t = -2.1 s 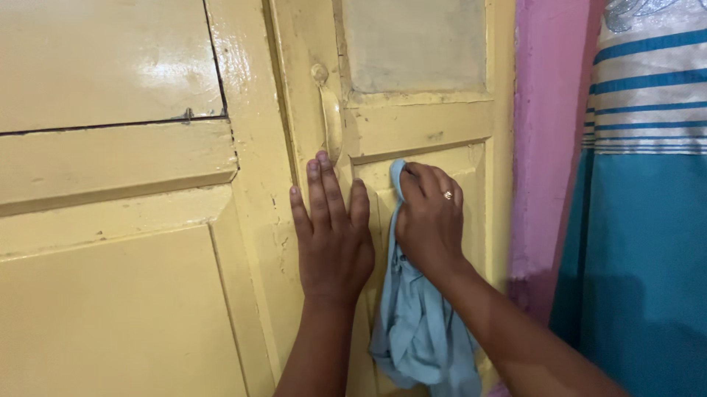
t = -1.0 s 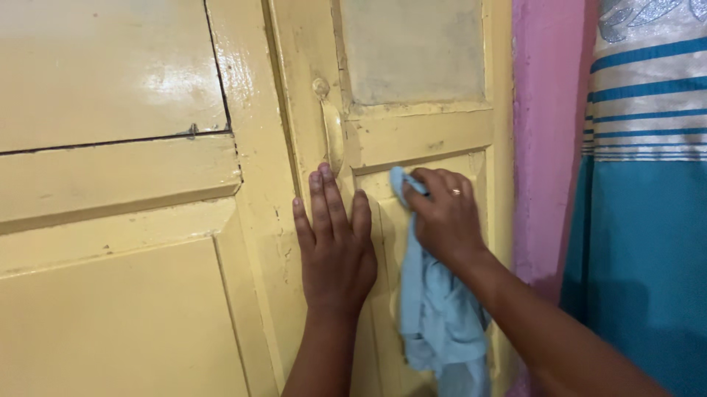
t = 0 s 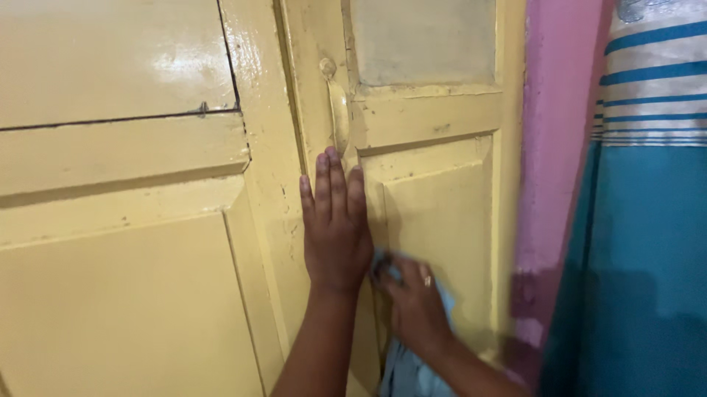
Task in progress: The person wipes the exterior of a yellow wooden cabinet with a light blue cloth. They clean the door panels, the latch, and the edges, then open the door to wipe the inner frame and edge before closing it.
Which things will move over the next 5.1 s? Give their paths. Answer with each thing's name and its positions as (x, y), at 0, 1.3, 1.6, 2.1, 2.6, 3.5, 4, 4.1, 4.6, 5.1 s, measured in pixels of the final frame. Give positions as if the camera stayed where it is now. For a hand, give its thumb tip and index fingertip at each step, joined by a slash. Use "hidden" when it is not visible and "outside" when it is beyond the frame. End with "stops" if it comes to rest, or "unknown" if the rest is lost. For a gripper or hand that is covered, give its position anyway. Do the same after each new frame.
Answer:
light blue cloth: (411, 342) outside outside outside (329, 374) outside outside outside outside outside
left hand: (354, 204)/(353, 167) outside outside outside (364, 374)/(363, 341) outside outside outside outside outside/(359, 384)
right hand: (400, 294)/(381, 273) outside outside outside outside/(391, 377) outside outside outside outside outside

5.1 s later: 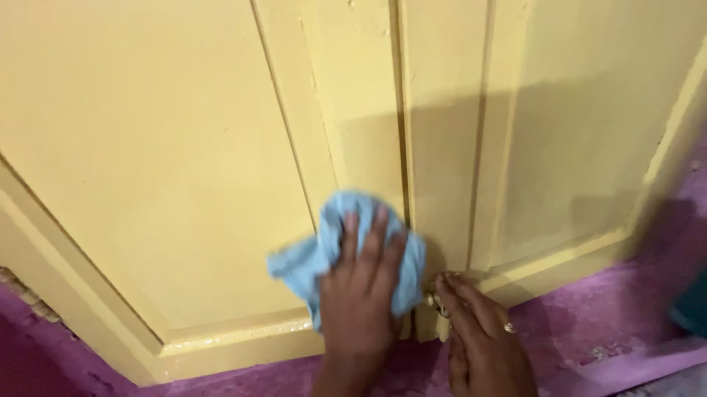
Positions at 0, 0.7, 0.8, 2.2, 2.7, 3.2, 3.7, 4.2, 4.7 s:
light blue cloth: (351, 258) (494, 278) (519, 267) (541, 189) (467, 360) (474, 368) (477, 387) (479, 349) (505, 302)
yellow cabinet door with handle and latch: (552, 149) (598, 138) (604, 137) (594, 147) (572, 172) (569, 171) (563, 175) stops
left hand: (369, 278)/(397, 231) (475, 282)/(440, 204) (515, 266)/(466, 195) (522, 176)/(461, 124) (447, 367)/(443, 315) (468, 369)/(456, 316) (460, 373)/(456, 330) (465, 349)/(454, 304) (483, 270)/(463, 220)
right hand: (465, 334)/(440, 278) (507, 340)/(502, 309) (505, 339)/(499, 305) (543, 330)/(518, 324) (538, 331)/(510, 318) (534, 323)/(509, 320) (532, 322)/(507, 318) (535, 329)/(509, 322) (534, 325)/(512, 309)

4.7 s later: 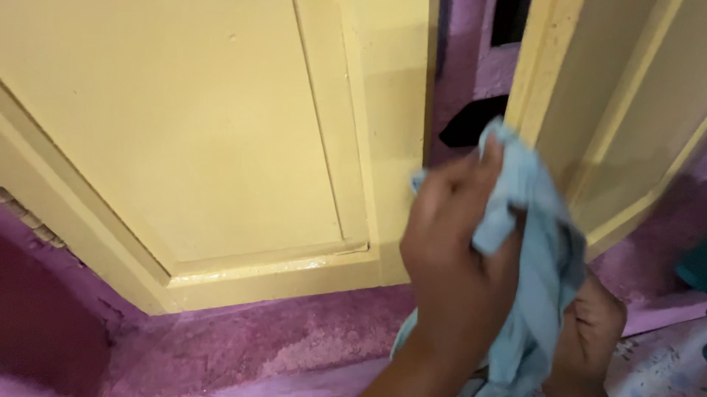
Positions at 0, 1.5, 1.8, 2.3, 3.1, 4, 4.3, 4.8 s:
light blue cloth: (530, 254) (477, 326) (560, 166) (482, 296) (507, 257) (553, 224) (479, 328) (496, 291)
yellow cabinet door with handle and latch: (608, 121) (594, 125) (634, 107) (596, 129) (591, 140) (613, 119) (580, 145) (585, 143)
left hand: (506, 220)/(491, 163) (473, 322)/(466, 262) (547, 148)/(516, 78) (466, 291)/(468, 232) (496, 244)/(482, 185) (553, 184)/(503, 116) (483, 288)/(462, 232) (500, 268)/(469, 208)

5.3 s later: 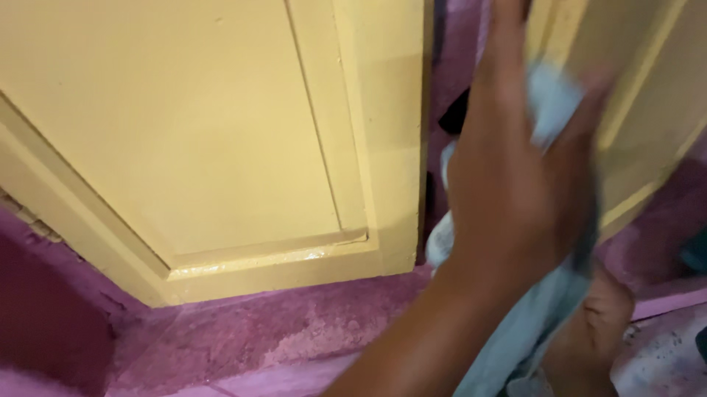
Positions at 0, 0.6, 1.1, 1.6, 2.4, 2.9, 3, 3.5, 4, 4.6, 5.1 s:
light blue cloth: (547, 248) (517, 221) (458, 339) (390, 350) (551, 329) (531, 318) (545, 309) (553, 292) (503, 327) (570, 280) (546, 310)
yellow cabinet door with handle and latch: (630, 105) (642, 103) (601, 123) (621, 134) (621, 134) (594, 144) (592, 147) (582, 143) (579, 148) (589, 152) (590, 148)
left hand: (600, 92)/(501, 22) (590, 90)/(501, 20) (432, 317)/(431, 289) (305, 305)/(351, 258) (426, 317)/(408, 282) (521, 225)/(494, 232) (526, 226)/(500, 232) (521, 235)/(504, 232) (522, 238)/(507, 233) (532, 245)/(515, 242) (538, 247)/(519, 247)
right hand: (561, 278)/(543, 265) (563, 277)/(530, 261) (560, 273)/(530, 265) outside/(442, 329) (588, 295)/(564, 287) (542, 293)/(530, 305) (555, 278)/(542, 290) (568, 258)/(552, 253) (511, 284)/(479, 273) (580, 240)/(548, 227) (557, 266)/(530, 258)

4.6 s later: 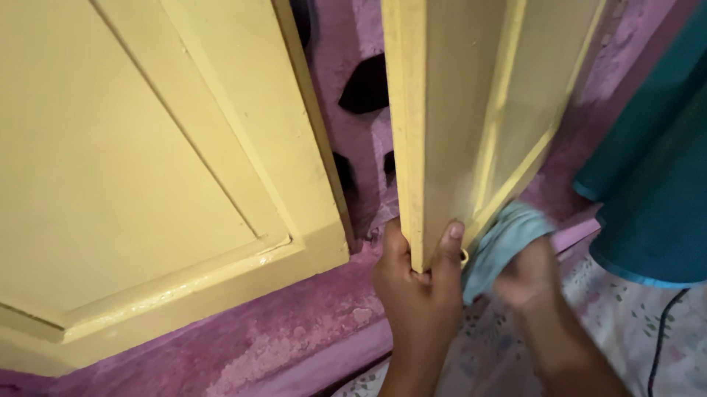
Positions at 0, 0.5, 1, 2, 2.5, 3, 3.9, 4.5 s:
light blue cloth: (503, 245) (487, 280) (499, 253) (459, 318) (493, 262) (518, 241) (533, 212) (495, 266)
yellow cabinet door with handle and latch: (486, 121) (489, 117) (489, 125) (483, 143) (485, 144) (484, 145) (497, 100) (516, 82)
left hand: (454, 228)/(439, 227) (460, 228)/(444, 230) (460, 232)/(443, 232) (452, 226)/(435, 218) (456, 227)/(441, 224) (461, 229)/(442, 225) (463, 234)/(447, 226) (469, 230)/(453, 228)
right hand: (503, 204)/(474, 198) (489, 234)/(464, 231) (493, 215)/(460, 206) (452, 267)/(420, 267) (481, 219)/(451, 212) (533, 200)/(515, 199) (544, 150)/(521, 142) (490, 222)/(454, 222)

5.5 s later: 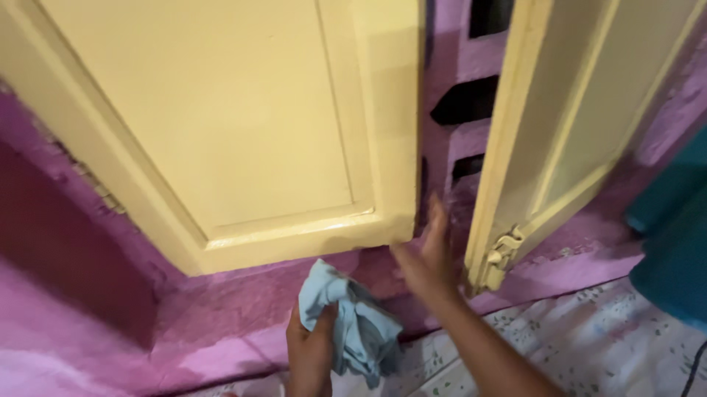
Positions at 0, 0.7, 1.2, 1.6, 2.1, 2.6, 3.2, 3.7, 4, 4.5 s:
light blue cloth: (351, 320) (311, 340) (303, 336) (308, 354) (264, 361) outside (306, 362) (249, 307) (263, 330) (257, 327)
plain yellow panelled cabinet door: (249, 121) (279, 126) (278, 131) (297, 141) (248, 117) (237, 115) (294, 139) (317, 139) (309, 156) (300, 161)
left hand: (332, 307)/(326, 287) (286, 323)/(297, 314) (274, 324)/(286, 314) (273, 340)/(284, 329) (210, 346)/(224, 320) outside (276, 346)/(286, 337) (187, 283)/(215, 272) (224, 311)/(260, 288) (199, 304)/(240, 279)
right hand: (393, 240)/(434, 197) (383, 202)/(414, 185) (385, 226)/(425, 210) (377, 271)/(426, 252) (350, 313)/(394, 228) (353, 375)/(382, 345) outside/(336, 370) (320, 373)/(334, 339) (321, 365)/(330, 331) (335, 355)/(335, 324)

